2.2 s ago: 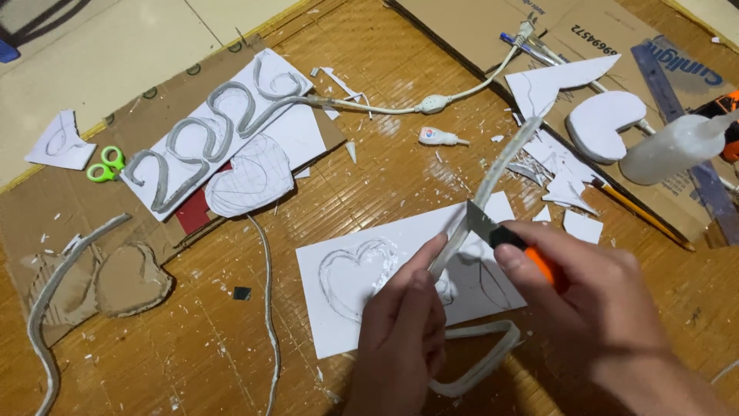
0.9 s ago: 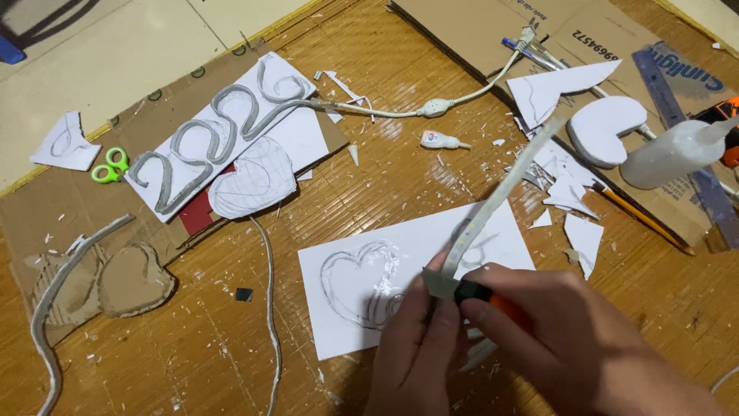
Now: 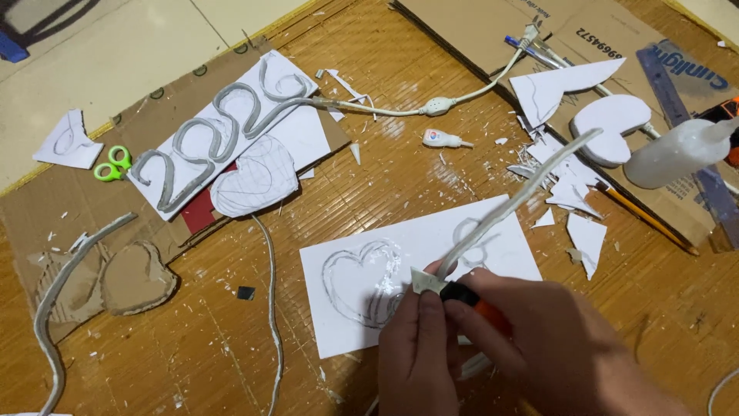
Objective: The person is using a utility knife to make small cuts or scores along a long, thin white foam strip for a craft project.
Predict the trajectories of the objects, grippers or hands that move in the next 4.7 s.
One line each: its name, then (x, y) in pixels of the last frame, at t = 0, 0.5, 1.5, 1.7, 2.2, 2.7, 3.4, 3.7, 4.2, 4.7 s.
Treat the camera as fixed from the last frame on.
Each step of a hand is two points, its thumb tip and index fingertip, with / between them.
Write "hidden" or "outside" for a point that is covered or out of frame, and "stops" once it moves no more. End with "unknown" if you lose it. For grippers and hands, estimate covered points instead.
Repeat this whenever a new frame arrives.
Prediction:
orange and black utility knife: (476, 303) (482, 303) (491, 303) (494, 301) (487, 298) (497, 290) (489, 298) (487, 300) (490, 308) (498, 294)
long thin white strip: (440, 273) (444, 272) (453, 277) (453, 275) (448, 267) (452, 261) (451, 267) (447, 270) (435, 274) (455, 266)
left hand: (429, 300)/(451, 264) (435, 297)/(455, 260) (454, 310)/(468, 262) (450, 303)/(466, 257) (434, 291)/(456, 270) (434, 294)/(459, 267) (434, 290)/(457, 276) (437, 290)/(457, 272) (420, 281)/(452, 261) (445, 297)/(459, 258)
right hand: (455, 320)/(464, 332) (461, 319)/(459, 335) (473, 327)/(458, 336) (470, 317)/(465, 337) (463, 309)/(467, 332) (471, 298)/(489, 334) (468, 305)/(479, 328) (470, 312)/(472, 330) (479, 328)/(442, 328) (477, 304)/(475, 321)

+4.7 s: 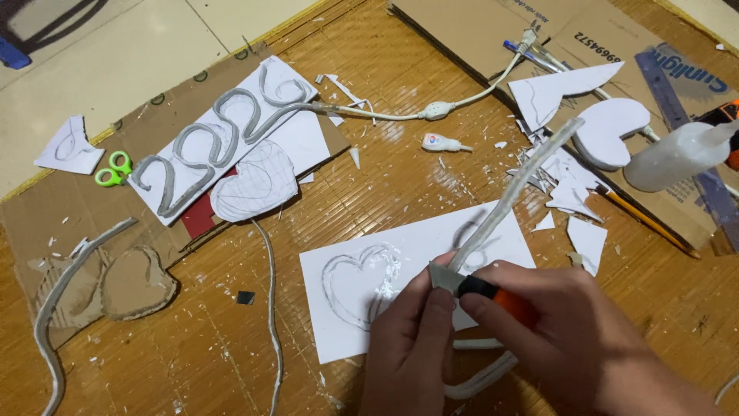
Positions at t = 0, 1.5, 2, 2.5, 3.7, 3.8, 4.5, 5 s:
long thin white strip: (453, 268) (447, 264) (436, 274) (460, 262) (452, 271) stops
left hand: (443, 299)/(457, 260) (438, 293)/(451, 257) (417, 287)/(443, 253) (430, 293)/(451, 270) (447, 303)/(461, 269) (446, 302)/(469, 268) (440, 302)/(459, 269) (437, 296)/(458, 273)
right hand: (475, 307)/(474, 324) (464, 306)/(467, 329) (476, 305)/(463, 336) (486, 298)/(480, 283) (476, 312)/(475, 328) (475, 314)/(474, 329) (472, 309)/(471, 331) (469, 311)/(463, 316)

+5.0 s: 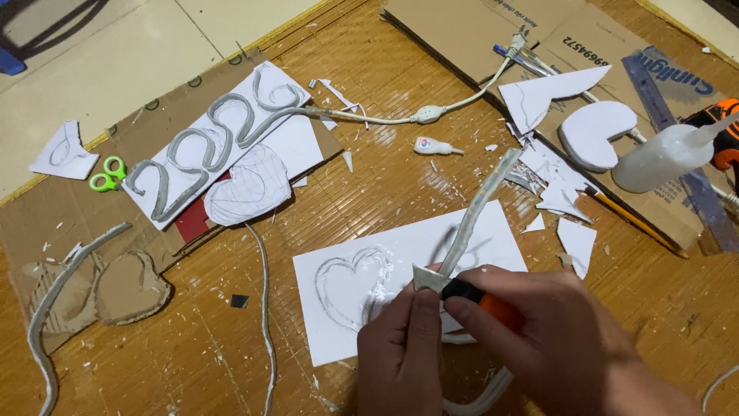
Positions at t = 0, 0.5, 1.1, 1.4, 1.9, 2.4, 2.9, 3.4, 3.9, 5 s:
orange and black utility knife: (482, 299) (478, 301) (477, 301) (475, 301) (477, 301) (480, 295) (485, 299) (481, 299) (472, 310) (455, 341)
long thin white strip: (443, 272) (440, 272) (439, 271) (438, 271) (437, 271) (443, 265) (438, 267) (434, 262) (380, 278) (374, 282)
left hand: (427, 297)/(449, 274) (421, 297)/(449, 278) (424, 293)/(447, 322) (423, 295)/(448, 310) (425, 301)/(446, 276) (426, 293)/(446, 306) (433, 300)/(438, 268) (429, 295)/(432, 275) (438, 290)/(378, 236) (356, 255)/(363, 221)
right hand: (460, 311)/(454, 316) (458, 319)/(456, 315) (458, 316)/(455, 310) (452, 314)/(452, 308) (457, 316)/(453, 312) (458, 311)/(449, 298) (465, 313)/(453, 316) (459, 309)/(454, 314) (455, 329)/(455, 317) (454, 371)/(434, 331)

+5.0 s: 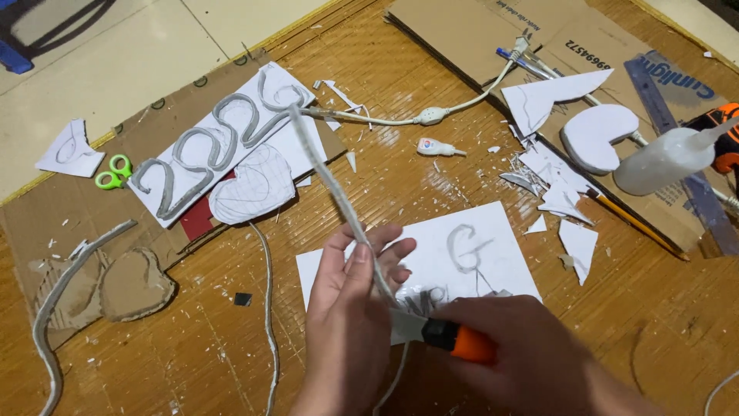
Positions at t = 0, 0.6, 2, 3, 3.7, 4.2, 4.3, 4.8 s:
orange and black utility knife: (457, 340) (496, 309) (634, 246) (520, 288) (535, 299) (557, 279) (536, 302) (514, 298)
long thin white strip: (379, 280) (424, 272) (462, 269) (420, 177) (392, 255) (407, 269) (409, 270) (449, 273)
left hand: (362, 252)/(368, 220) (417, 272)/(447, 288) (443, 290)/(487, 310) (383, 260)/(387, 234) (369, 261)/(399, 291) (396, 282)/(429, 283) (399, 280)/(436, 263) (456, 304)/(474, 254)
right hand: (457, 369)/(437, 329) (455, 326)/(451, 315) (564, 225)/(567, 223) (493, 299)/(507, 318) (514, 327)/(505, 311) (511, 291)/(488, 248) (516, 324)/(474, 282) (483, 305)/(475, 328)

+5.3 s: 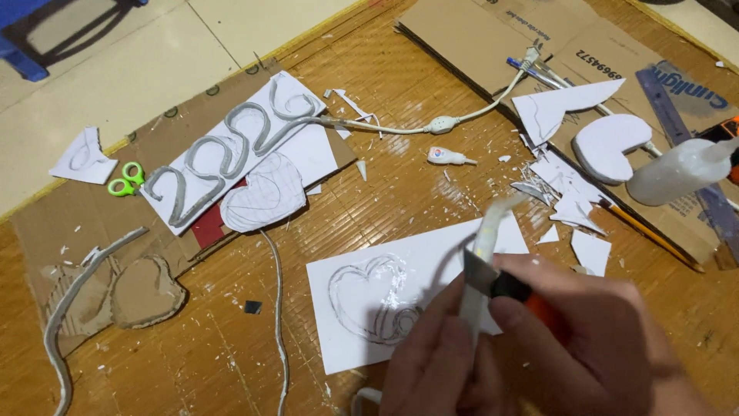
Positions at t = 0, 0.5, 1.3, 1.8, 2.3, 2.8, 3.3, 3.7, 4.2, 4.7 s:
orange and black utility knife: (529, 299) (522, 319) (521, 323) (512, 321) (504, 321) (497, 324) (509, 315) (517, 314) (511, 320) (513, 311)
long thin white strip: (472, 300) (444, 286) (469, 274) (464, 273) (461, 273) (459, 276) (470, 271) (478, 273) (467, 275) (467, 269)
left hand: (462, 328)/(493, 271) (433, 296)/(455, 245) (448, 310)/(468, 266) (443, 305)/(468, 269) (430, 302)/(471, 277) (433, 302)/(470, 277) (451, 304)/(467, 284) (462, 315)/(477, 272) (449, 311)/(471, 272) (461, 307)/(477, 268)
right hand: (510, 322)/(475, 281) (487, 341)/(474, 253) (491, 330)/(468, 259) (483, 332)/(468, 267) (480, 334)/(460, 261) (472, 327)/(456, 266) (480, 315)/(485, 329) (479, 323)/(461, 275) (473, 330)/(460, 251) (483, 321)/(448, 272)

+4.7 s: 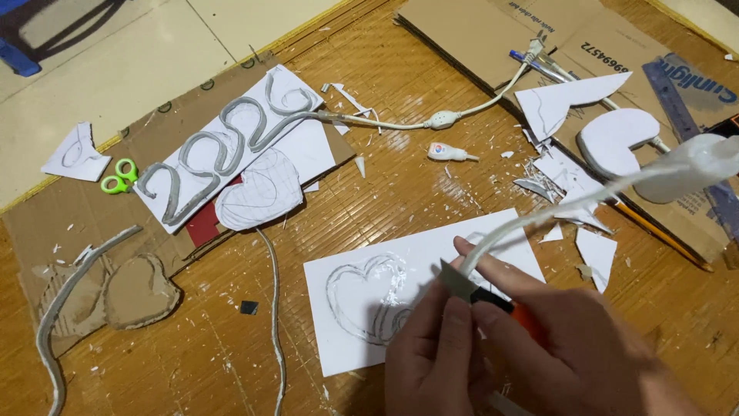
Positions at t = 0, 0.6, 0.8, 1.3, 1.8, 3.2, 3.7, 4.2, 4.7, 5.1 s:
orange and black utility knife: (512, 311) (505, 321) (502, 320) (502, 319) (497, 325) (495, 324) (492, 321) (489, 336) (540, 293) (571, 281)
long thin white strip: (465, 268) (462, 273) (463, 272) (464, 271) (460, 278) (461, 275) (458, 273) (378, 286) (400, 289) (395, 296)
left hand: (459, 307)/(475, 267) (448, 308)/(465, 277) (446, 310)/(463, 289) (450, 308)/(467, 277) (454, 310)/(469, 276) (434, 291)/(442, 257) (421, 294)/(432, 253) (362, 274)/(378, 225) (324, 258)/(343, 253) (292, 246)/(305, 216)
right hand: (481, 322)/(446, 271) (471, 325)/(461, 263) (474, 323)/(461, 259) (475, 322)/(461, 268) (468, 328)/(452, 276) (447, 344)/(437, 285) (434, 345)/(426, 278) (468, 364)/(449, 312) (487, 305)/(492, 296) (513, 292)/(531, 288)

